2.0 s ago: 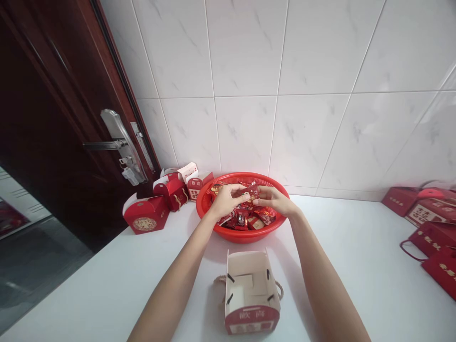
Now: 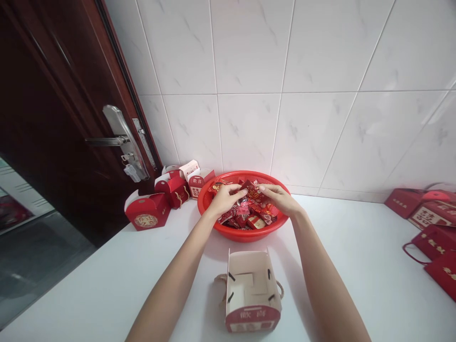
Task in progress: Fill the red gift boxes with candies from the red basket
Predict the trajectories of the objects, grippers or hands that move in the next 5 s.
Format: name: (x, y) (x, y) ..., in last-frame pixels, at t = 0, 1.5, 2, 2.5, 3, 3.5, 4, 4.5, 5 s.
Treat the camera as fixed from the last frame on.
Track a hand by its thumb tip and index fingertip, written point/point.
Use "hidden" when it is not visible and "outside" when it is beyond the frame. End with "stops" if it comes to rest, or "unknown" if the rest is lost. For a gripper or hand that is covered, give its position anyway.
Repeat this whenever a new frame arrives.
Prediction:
left hand: (253, 190)/(252, 191) (247, 202)/(253, 194) (254, 203)/(245, 207) (257, 203)/(252, 202) (250, 199)/(249, 203) (245, 201)/(249, 199) (231, 219)/(240, 211) (239, 200)/(235, 205) (240, 184)/(236, 189)
right hand: (259, 187)/(250, 188) (254, 200)/(253, 191) (253, 205)/(250, 197) (253, 197)/(252, 191) (256, 190)/(253, 187) stops

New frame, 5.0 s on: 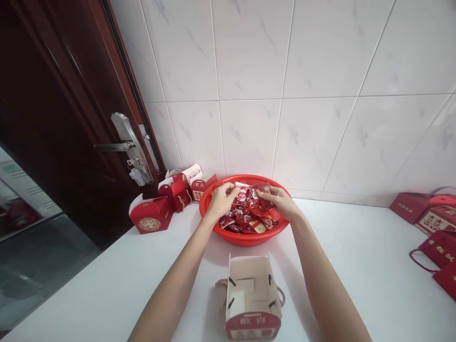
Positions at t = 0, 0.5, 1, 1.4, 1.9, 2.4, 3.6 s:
handful of red wrapped candies: (259, 193) (258, 192) (262, 190) (276, 187) (280, 185) (278, 184) (269, 236)
left hand: (241, 188)/(238, 193) (247, 192)/(245, 186) (242, 200)/(244, 193) (244, 205)/(253, 207) (270, 213)/(270, 214) unknown
right hand: (255, 192)/(255, 193) (253, 191)/(256, 193) (259, 189)/(261, 188) (272, 181)/(277, 184) (278, 181)/(282, 182) (276, 179)/(280, 180) (262, 261)/(263, 252)

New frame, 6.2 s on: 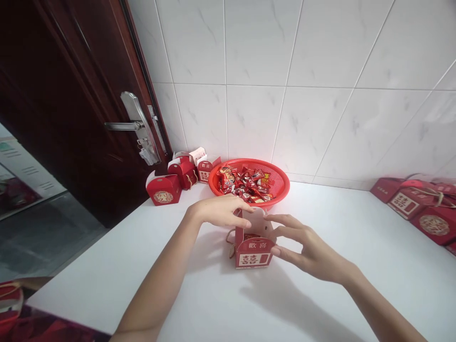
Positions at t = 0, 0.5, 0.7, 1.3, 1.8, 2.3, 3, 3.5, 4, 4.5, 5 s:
red gift box with rope handles: (253, 244) (250, 245) (251, 244) (256, 255) (257, 255) (258, 254) (263, 249) (262, 250) (283, 240) (267, 236) (278, 238)
left hand: (249, 227)/(258, 214) (261, 231)/(262, 231) (253, 217)/(249, 226) (245, 233)/(257, 223) (251, 244)/(253, 239) (255, 244)/(245, 230) (261, 240)/(258, 226) (271, 212)/(269, 208) (280, 208)/(283, 196) (288, 220)/(291, 185) (284, 214)/(277, 192)
right hand: (271, 249)/(265, 244) (268, 264)/(265, 264) (268, 265)/(264, 262) (275, 253)/(271, 251) (272, 250)/(271, 241) (278, 232)/(272, 233) (300, 231)/(294, 220) (279, 252)/(272, 242) (286, 214)/(280, 206) (269, 206)/(267, 192) (279, 198)/(278, 190)

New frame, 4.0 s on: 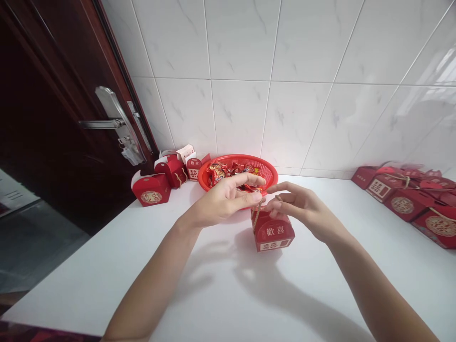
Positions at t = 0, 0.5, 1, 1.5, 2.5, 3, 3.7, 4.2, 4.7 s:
red gift box with rope handles: (272, 228) (257, 227) (268, 227) (262, 234) (261, 235) (259, 234) (261, 232) (263, 228) (281, 216)
left hand: (266, 196)/(269, 186) (272, 205)/(276, 175) (271, 203)/(265, 183) (262, 224)/(260, 221) (267, 230)/(257, 220) (266, 230)/(256, 228) (267, 226)/(254, 222) (269, 227)/(256, 223) (263, 207)/(261, 202)
right hand: (272, 202)/(267, 195) (257, 196)/(255, 184) (266, 188)/(265, 181) (260, 214)/(256, 203) (266, 206)/(266, 208) (272, 237)/(282, 228) (259, 203)/(266, 205) (262, 200)/(268, 189) (291, 199)/(289, 181)

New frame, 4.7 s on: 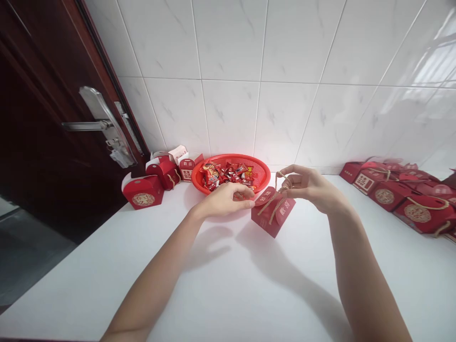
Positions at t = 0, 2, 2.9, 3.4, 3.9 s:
red gift box with gold emblem: (142, 191) (145, 191) (187, 178) (267, 215) (263, 222)
left hand: (256, 204)/(254, 199) (154, 177)/(139, 173) (196, 159)/(193, 153) (261, 211)/(272, 197) (238, 219)/(261, 201)
right hand: (281, 194)/(280, 178) (300, 207)/(297, 207) (275, 218)/(273, 218) (293, 209)/(281, 201) (286, 210)/(281, 203)

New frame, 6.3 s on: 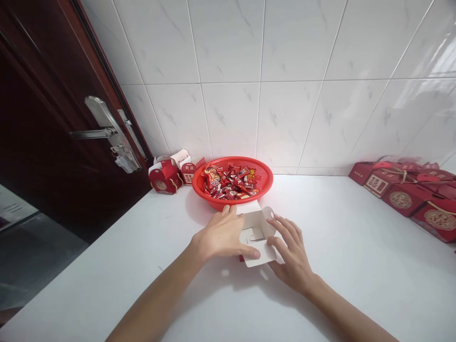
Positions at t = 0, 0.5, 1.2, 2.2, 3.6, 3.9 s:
left hand: (261, 255)/(245, 232) (258, 253)/(244, 232) (253, 235)/(247, 223) (240, 211)/(239, 207) (225, 183)/(228, 184) (229, 194)/(234, 192)
right hand: (272, 247)/(268, 246) (274, 243)/(274, 237) (281, 239)/(277, 227) (281, 233)/(277, 225) (282, 234)/(277, 229) (282, 234)/(278, 231)

